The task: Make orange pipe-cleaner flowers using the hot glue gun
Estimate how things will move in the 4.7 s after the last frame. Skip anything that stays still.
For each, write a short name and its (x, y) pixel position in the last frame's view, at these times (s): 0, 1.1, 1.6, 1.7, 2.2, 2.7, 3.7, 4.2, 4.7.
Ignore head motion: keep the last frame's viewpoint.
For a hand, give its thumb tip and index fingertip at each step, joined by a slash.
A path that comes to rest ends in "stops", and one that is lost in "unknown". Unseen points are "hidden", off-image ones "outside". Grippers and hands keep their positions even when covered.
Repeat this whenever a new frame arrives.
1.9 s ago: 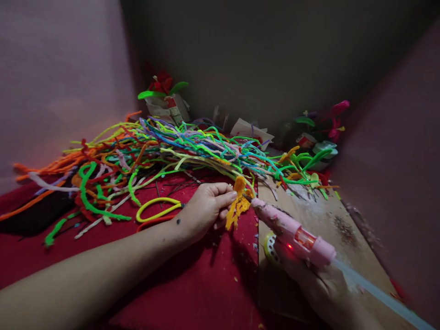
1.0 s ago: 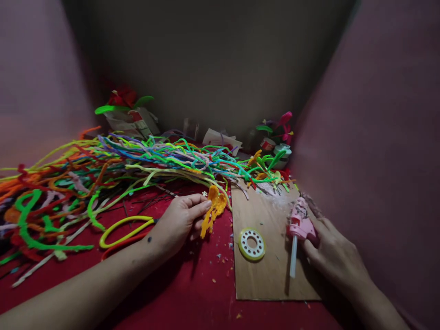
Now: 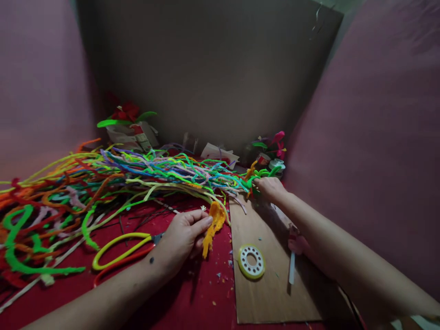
orange pipe-cleaner petal: (214, 214) (213, 211) (219, 215) (217, 215) (219, 217) (220, 218) (221, 223) stops
orange pipe-cleaner petal: hidden (265, 188) (240, 217) (237, 219) (269, 202) (261, 198) (235, 224) (233, 226) (231, 226)
left hand: (215, 217)/(211, 232) (215, 217)/(211, 231) (219, 222)/(217, 234) (219, 223)/(217, 233) (221, 224)/(218, 234) (220, 225)/(215, 236) (225, 232)/(219, 244) (225, 235)/(218, 247) (224, 235)/(219, 248)
right hand: (256, 193)/(256, 187) (262, 196)/(256, 188) (239, 223)/(239, 222) (236, 226)/(237, 224) (267, 208)/(262, 206) (263, 202)/(259, 203) (232, 231)/(226, 227) (231, 234)/(223, 223) (230, 237)/(220, 228)

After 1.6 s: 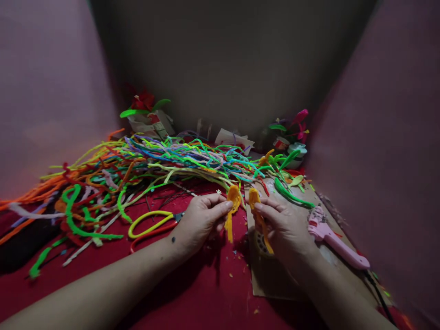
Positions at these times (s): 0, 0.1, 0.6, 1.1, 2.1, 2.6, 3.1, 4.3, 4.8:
orange pipe-cleaner petal: (232, 196) (231, 197) (232, 198) (233, 199) (235, 204) stops
orange pipe-cleaner petal: (254, 199) (251, 201) (285, 186) (276, 182) (249, 206) (247, 207) (244, 208) stops
left hand: (232, 203)/(230, 214) (232, 204)/(230, 214) (234, 205)/(232, 214) (234, 206)/(229, 216) (238, 212)/(233, 223) (239, 215)/(232, 226) (238, 215)/(233, 226) (236, 211)/(236, 223) (236, 215)/(237, 222)
right hand: (253, 205)/(252, 204) (250, 207)/(250, 206) (283, 192)/(277, 190) (278, 186)/(273, 187) (246, 212)/(240, 208) (245, 215)/(237, 205) (243, 217)/(233, 209) (239, 218)/(237, 217) (237, 216)/(239, 219)

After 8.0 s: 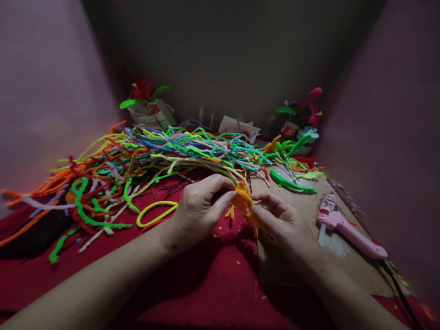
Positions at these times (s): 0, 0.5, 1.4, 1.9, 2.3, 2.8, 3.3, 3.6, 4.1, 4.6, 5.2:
orange pipe-cleaner petal: (242, 202) (241, 206) (251, 205) (257, 208) (258, 210) (258, 211) (253, 204) (248, 206) (246, 205) (245, 206) (238, 193)
orange pipe-cleaner petal: (245, 204) (244, 207) (254, 206) (261, 209) (262, 211) (260, 213) (255, 205) (251, 207) (249, 207) (248, 207) (240, 196)
left hand: (234, 194)/(236, 195) (236, 200)/(239, 202) (237, 212)/(248, 207) (239, 218)/(257, 218) (237, 215)/(257, 216) (236, 217)/(255, 218) (234, 210)/(251, 208) (241, 199)/(243, 202) (240, 198)/(242, 201) (238, 197)/(239, 201) (232, 185)/(229, 188)
right hand: (254, 206)/(253, 201) (245, 211)/(251, 213) (259, 213)/(263, 213) (272, 215)/(272, 217) (275, 219)/(276, 218) (277, 219)/(273, 210) (268, 216)/(265, 212) (255, 219)/(258, 212) (254, 219)/(258, 210) (252, 217)/(254, 209) (264, 200)/(268, 198)

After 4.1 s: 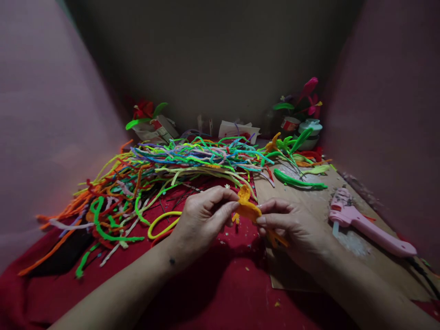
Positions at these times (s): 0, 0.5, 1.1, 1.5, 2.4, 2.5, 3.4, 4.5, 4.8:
orange pipe-cleaner petal: (247, 211) (246, 212) (238, 199) (240, 201) (241, 205) (242, 206) (246, 217) (256, 221) (257, 238)
orange pipe-cleaner petal: (250, 212) (248, 213) (240, 202) (242, 204) (243, 208) (244, 209) (248, 218) (260, 221) (261, 237)
left hand: (239, 204)/(242, 207) (237, 203)/(238, 207) (230, 192)/(228, 195) (233, 194)/(230, 197) (234, 196)/(233, 199) (234, 196)/(233, 200) (240, 203)/(243, 207) (236, 194)/(235, 208) (234, 191)/(230, 213)
right hand: (256, 224)/(260, 214) (254, 222)/(256, 213) (264, 204)/(270, 200) (273, 195)/(281, 206) (267, 197)/(264, 211) (264, 202)/(260, 218) (246, 230)/(254, 232) (258, 240)/(254, 185) (262, 258)/(247, 189)

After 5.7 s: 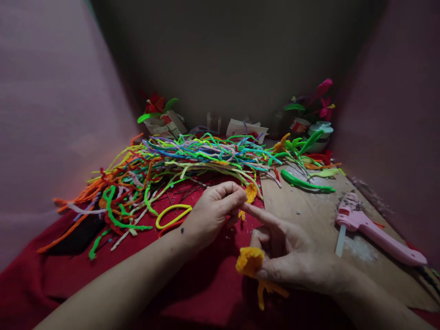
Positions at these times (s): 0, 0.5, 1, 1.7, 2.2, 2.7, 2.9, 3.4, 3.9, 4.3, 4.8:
orange pipe-cleaner petal: (249, 262) (282, 201) (299, 180) (305, 173) (281, 206) (283, 193) (280, 192) (289, 180) (281, 183) (278, 189) (273, 193)
orange pipe-cleaner petal: (252, 262) (286, 201) (303, 179) (310, 174) (285, 206) (288, 192) (284, 192) (293, 180) (285, 183) (282, 189) (277, 194)
orange pipe-cleaner petal: (250, 193) (250, 193) (250, 193) (250, 192) (262, 207) (268, 208) (272, 212) (264, 194) (273, 184) (276, 189) (273, 195)
left hand: (248, 192)/(243, 206) (233, 175)/(228, 193) (251, 202)/(240, 212) (245, 200)/(240, 207) (259, 216)/(250, 211) (262, 198)/(262, 217) (267, 219)/(267, 231) (262, 210)/(256, 217) (270, 203)/(263, 208) (274, 209)/(268, 212) (279, 211)/(270, 210)
right hand: (260, 280)/(241, 205) (278, 220)/(269, 196) (296, 198)/(289, 180) (303, 193)/(299, 181) (279, 215)/(279, 203) (284, 204)/(287, 191) (282, 207)/(283, 193) (290, 193)/(295, 174) (282, 193)/(287, 178) (278, 199)/(287, 181) (275, 208)/(281, 185)

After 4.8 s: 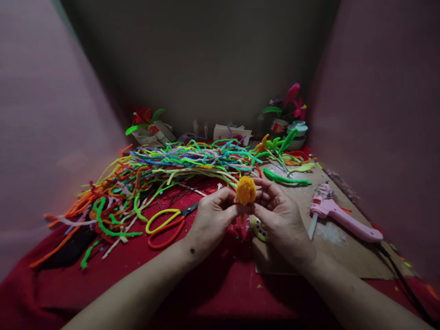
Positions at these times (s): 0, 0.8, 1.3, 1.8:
left hand: (251, 206)/(246, 206) (243, 207)/(237, 209) (246, 217)/(233, 214) (248, 216)/(231, 206)
right hand: (247, 204)/(253, 182) (245, 206)/(246, 199) (244, 215)/(244, 209) (244, 215)/(242, 212)

